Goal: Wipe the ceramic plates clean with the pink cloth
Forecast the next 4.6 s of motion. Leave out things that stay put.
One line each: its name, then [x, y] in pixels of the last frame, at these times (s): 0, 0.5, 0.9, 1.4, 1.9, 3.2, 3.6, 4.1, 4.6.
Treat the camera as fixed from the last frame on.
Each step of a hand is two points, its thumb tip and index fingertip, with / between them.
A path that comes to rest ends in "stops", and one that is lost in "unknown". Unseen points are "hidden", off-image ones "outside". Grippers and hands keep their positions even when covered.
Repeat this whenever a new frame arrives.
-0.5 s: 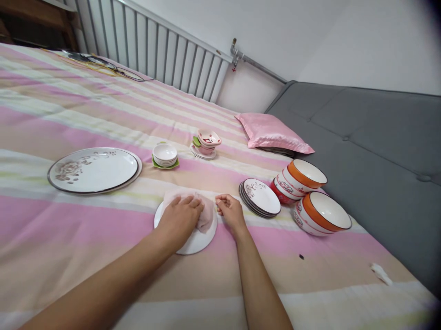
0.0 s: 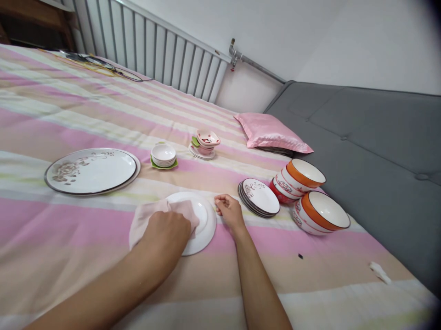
pink cloth: [158, 216] [172, 216] [181, 216] [172, 207] [158, 235] [153, 225] [171, 229] [174, 208] [172, 192]
right hand: [217, 200]/[215, 199] [216, 200]/[215, 199] [216, 201]/[214, 200] [216, 201]/[214, 199] [216, 201]/[215, 199] [216, 200]/[215, 200] [216, 201]/[215, 199] [213, 204]/[210, 202] [209, 208]/[207, 208]

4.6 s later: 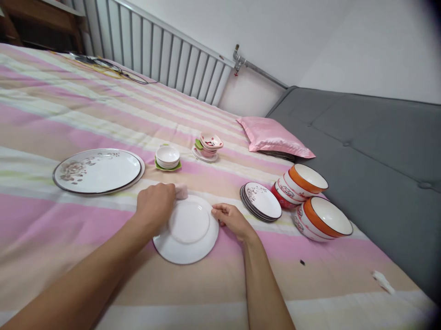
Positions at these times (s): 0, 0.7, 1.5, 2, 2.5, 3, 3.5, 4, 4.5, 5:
pink cloth: [176, 193] [170, 177] [175, 190] [178, 197] [161, 228] [200, 225] [202, 213] [202, 206] [182, 200] [184, 206]
round white floral plate: [186, 228] [216, 189] [184, 223] stops
left hand: [167, 198]/[170, 200] [164, 177]/[159, 184] unknown
right hand: [212, 210]/[210, 210] [229, 201]/[234, 193] [221, 203]/[221, 202] [220, 205]/[218, 205] stops

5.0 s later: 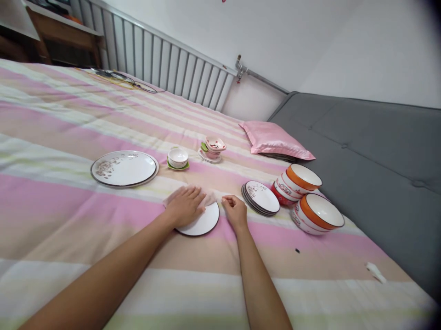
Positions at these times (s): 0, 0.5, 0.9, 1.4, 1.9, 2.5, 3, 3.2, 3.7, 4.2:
pink cloth: [193, 198] [201, 203] [195, 215] [186, 229] [181, 237] [170, 250] [173, 241] [181, 220] [206, 265] [199, 257]
round white floral plate: [195, 214] [195, 214] [195, 214] [195, 214] [192, 213] [183, 262] [185, 256] stops
left hand: [204, 208]/[205, 195] [205, 224]/[209, 209] [202, 239]/[205, 223] [177, 254]/[188, 228] [165, 249]/[176, 221] [157, 248]/[169, 223] [157, 233]/[165, 222] [162, 201]/[164, 210] [212, 279]/[203, 253] [218, 273]/[222, 241]
right hand: [224, 199]/[223, 199] [226, 212]/[222, 205] [223, 236]/[223, 221] [221, 240]/[218, 232] [205, 225]/[208, 222] [191, 287]/[187, 326] [218, 243]/[215, 234] [217, 242]/[217, 232] [245, 240]/[240, 231] [235, 253]/[233, 240]

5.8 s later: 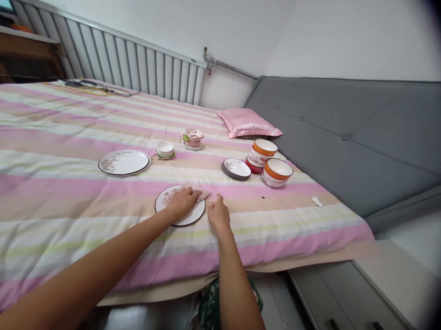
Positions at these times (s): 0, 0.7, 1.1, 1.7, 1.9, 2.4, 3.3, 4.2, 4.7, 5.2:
pink cloth: [191, 195] [167, 203] [151, 209] [182, 210] [191, 202] [192, 198] stops
right hand: [213, 204]/[218, 194] [204, 206]/[203, 200] [205, 206]/[203, 201] [206, 207]/[200, 206] [205, 206]/[202, 205] [202, 206]/[201, 204] stops

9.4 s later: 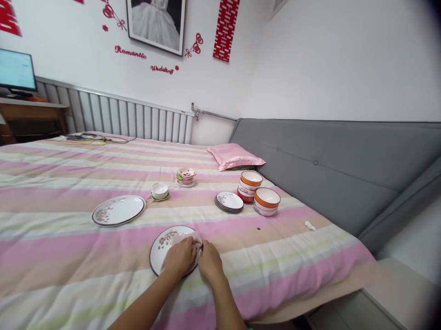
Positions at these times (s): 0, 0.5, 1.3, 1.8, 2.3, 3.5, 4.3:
pink cloth: [188, 239] [173, 237] [151, 253] [182, 255] [187, 237] [154, 258] [184, 244]
left hand: [194, 245]/[194, 247] [183, 233]/[181, 233] [171, 248]/[164, 248] [192, 259]/[188, 260] [197, 241]/[195, 241] [172, 253]/[167, 252] [201, 248]/[196, 243]

